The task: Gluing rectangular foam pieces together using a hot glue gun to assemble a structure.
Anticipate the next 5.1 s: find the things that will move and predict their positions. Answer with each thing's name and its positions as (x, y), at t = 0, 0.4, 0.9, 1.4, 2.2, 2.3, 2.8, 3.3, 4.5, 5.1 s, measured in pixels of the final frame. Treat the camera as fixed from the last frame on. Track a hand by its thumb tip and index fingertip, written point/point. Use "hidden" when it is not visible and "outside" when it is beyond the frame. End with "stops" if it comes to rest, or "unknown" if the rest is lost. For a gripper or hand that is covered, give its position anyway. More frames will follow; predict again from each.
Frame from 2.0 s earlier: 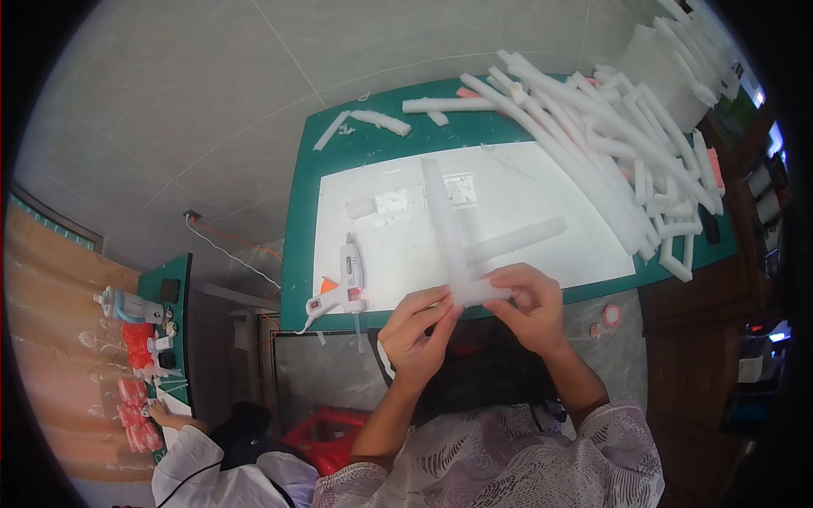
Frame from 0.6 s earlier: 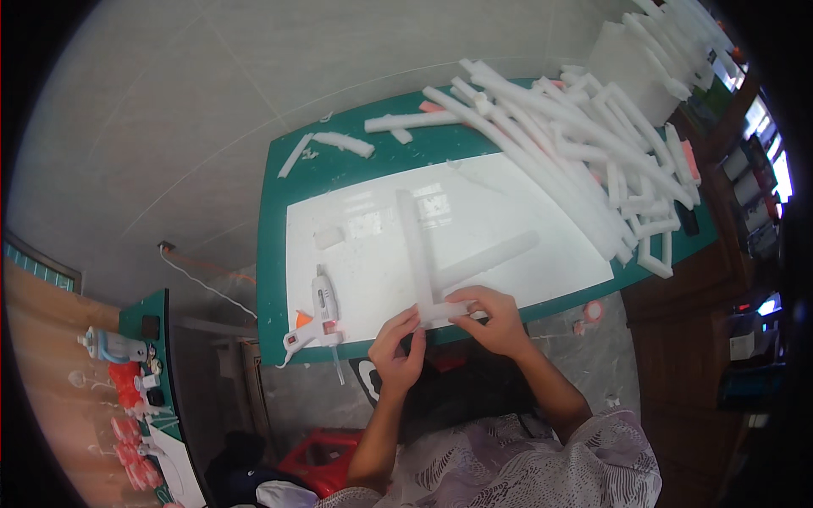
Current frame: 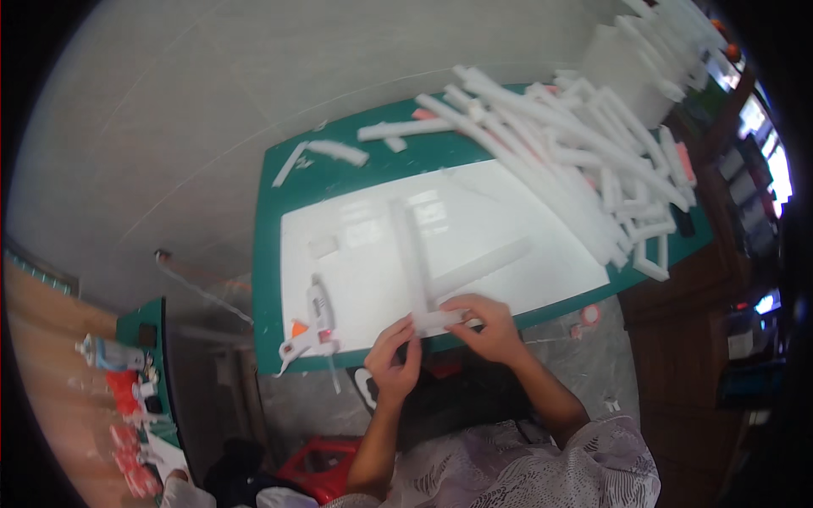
L-shaped white foam piece: (412, 267) (396, 275) (385, 273) (395, 272) (402, 274) (401, 273) (405, 269) (409, 279) (406, 283) (373, 283)
left hand: (413, 337)/(409, 327) (399, 342)/(397, 333) (384, 340)/(383, 330) (401, 342)/(397, 332) (409, 342)/(404, 331) (411, 344)/(404, 333) (412, 345)/(407, 332) (426, 348)/(396, 327) (442, 341)/(413, 329) (385, 344)/(324, 330)
right hand: (450, 328)/(447, 306) (435, 334)/(431, 313) (425, 333)/(419, 311) (433, 333)/(429, 313) (444, 332)/(440, 312) (443, 331)/(439, 312) (447, 332)/(441, 311) (445, 334)/(444, 314) (433, 348)/(435, 319) (463, 330)/(461, 300)

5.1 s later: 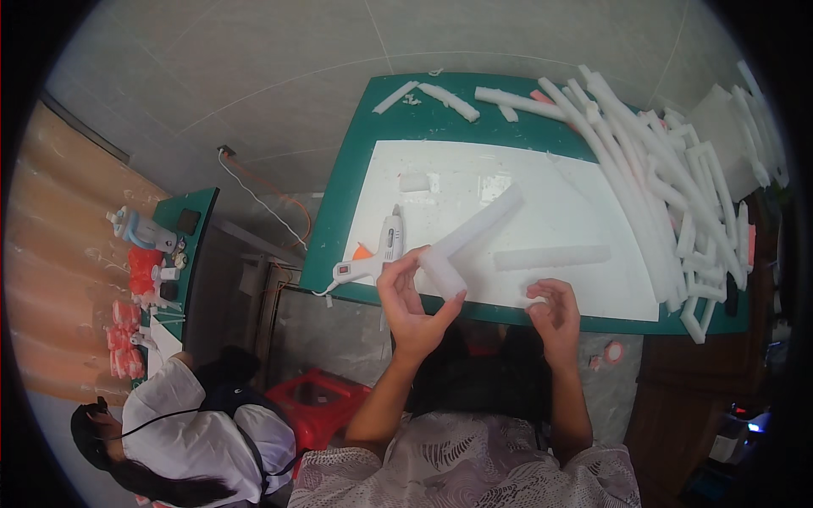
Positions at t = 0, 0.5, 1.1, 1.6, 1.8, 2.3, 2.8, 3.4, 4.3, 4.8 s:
L-shaped white foam piece: (473, 230) (475, 236) (480, 235) (520, 295) (520, 299) (538, 291) (537, 293) stops
left hand: (458, 295)/(407, 257) (454, 294)/(407, 255) (448, 303)/(391, 253) (434, 320)/(436, 268) (432, 325)/(436, 271) (435, 324)/(436, 273) (483, 331)/(460, 252) (482, 322)/(470, 264) (486, 322)/(476, 276) (482, 320)/(468, 267)
right hand: (531, 311)/(540, 281) (531, 312)/(539, 284) (531, 313)/(539, 285) (522, 320)/(527, 278) (521, 324)/(524, 288) (553, 294)/(545, 280) (554, 290)/(544, 277) (553, 290)/(539, 282) (555, 291)/(538, 292) (553, 293)/(537, 291)

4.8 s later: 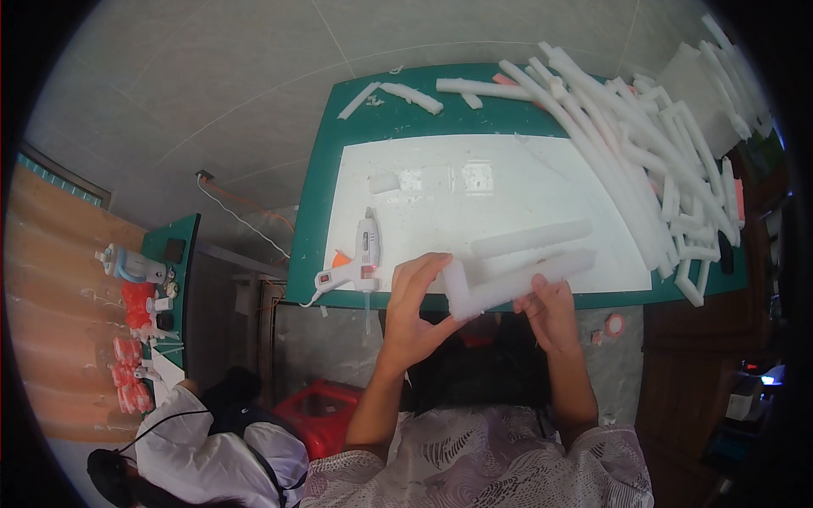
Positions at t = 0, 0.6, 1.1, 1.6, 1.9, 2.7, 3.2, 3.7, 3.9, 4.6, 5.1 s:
L-shaped white foam piece: (521, 282) (523, 283) (540, 267) (515, 258) (502, 261) (436, 217) (467, 215) (458, 216) stops
straight white foam strip: (532, 236) (532, 236) (532, 236) (532, 236) (532, 236) (531, 240) (558, 234) (566, 239) stops
small white foam block: (384, 183) (384, 183) (384, 183) (384, 183) (384, 183) (384, 183) (384, 183) (384, 183) (384, 183) (385, 183) (406, 243)
white hot glue gun: (367, 255) (367, 255) (367, 255) (367, 255) (367, 255) (367, 255) (367, 255) (367, 255) (367, 255) (347, 276) (358, 314)
left hand: (467, 312)/(444, 260) (471, 316)/(442, 248) (356, 286)/(342, 257) (495, 308)/(491, 287) (508, 326)/(489, 276) (447, 278)/(439, 229) (448, 264)/(450, 234) (336, 272)/(337, 247) (333, 285)/(334, 252) (338, 305)/(336, 281) (360, 325)/(355, 303)
right hand: (536, 275)/(520, 275) (539, 280)/(526, 267) (553, 277)/(552, 259) (517, 282)/(527, 255) (494, 288)/(508, 255) (526, 260)/(526, 231) (565, 248)/(562, 226) (569, 249)/(566, 226) (568, 248)/(563, 228) (398, 190)/(384, 172) (425, 253)/(408, 223)

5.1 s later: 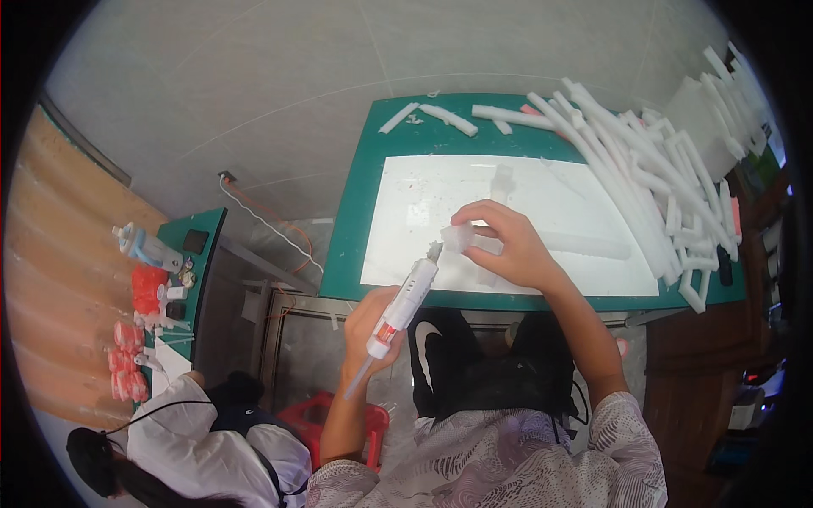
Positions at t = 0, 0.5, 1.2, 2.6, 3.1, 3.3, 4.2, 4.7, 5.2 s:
L-shaped white foam piece: (499, 210) (499, 210) (499, 210) (516, 220) (529, 227) (525, 226) (521, 229) (521, 231) (514, 233)
small white foam block: (459, 237) (484, 244) (492, 238) (546, 254) (538, 259) (539, 261) (537, 264) stops
white hot glue gun: (404, 305) (424, 301) (428, 305) (415, 242) stops
left hand: (400, 319)/(400, 296) (419, 318)/(420, 301) (421, 324)/(418, 308) (484, 286)/(469, 268) (505, 287)/(496, 262) (509, 286)/(500, 262) (518, 285)/(510, 262) unknown
right hand: (471, 251)/(458, 223) (494, 257)/(485, 232) (500, 253)/(492, 226) (552, 272)/(550, 249) (555, 271)/(550, 261) (557, 271)/(551, 263) (563, 276)/(546, 268) (560, 280)/(543, 269) (556, 280)/(539, 268)

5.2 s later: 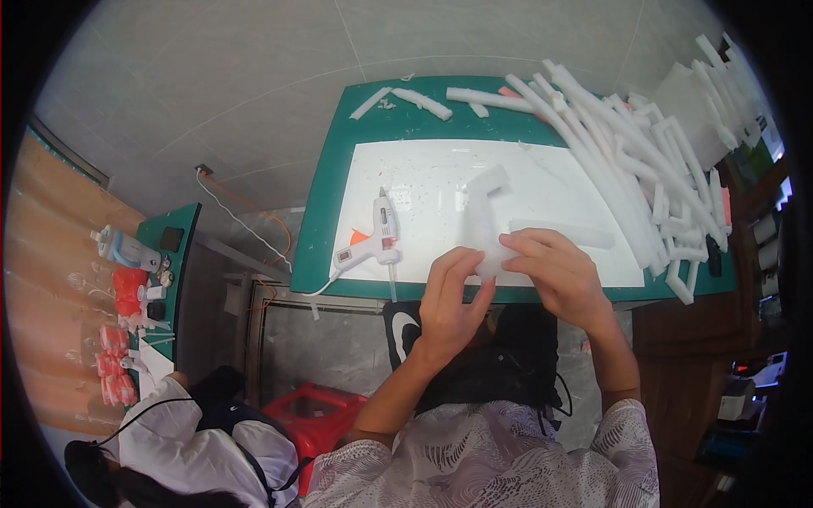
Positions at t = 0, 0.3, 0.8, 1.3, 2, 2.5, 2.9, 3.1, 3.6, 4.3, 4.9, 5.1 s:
L-shaped white foam piece: (480, 225) (477, 226) (492, 211) (505, 204) (522, 214) (533, 225) stops
small white foam block: (503, 257) (502, 256) (501, 272) (486, 279) (494, 301) (494, 301) (487, 297) stops
left hand: (486, 276)/(479, 254) (487, 277)/(479, 254) (505, 296)/(461, 254) (508, 290)/(462, 260) (502, 311)/(463, 286) (503, 317)/(470, 269) (495, 308)/(470, 271) (489, 309)/(467, 276) (488, 309)/(466, 289) stops
right hand: (531, 271)/(511, 260) (531, 271)/(511, 260) (522, 279)/(502, 256) (506, 304)/(486, 275) (520, 261)/(520, 219) (512, 265)/(512, 229) (508, 267)/(509, 243) stops

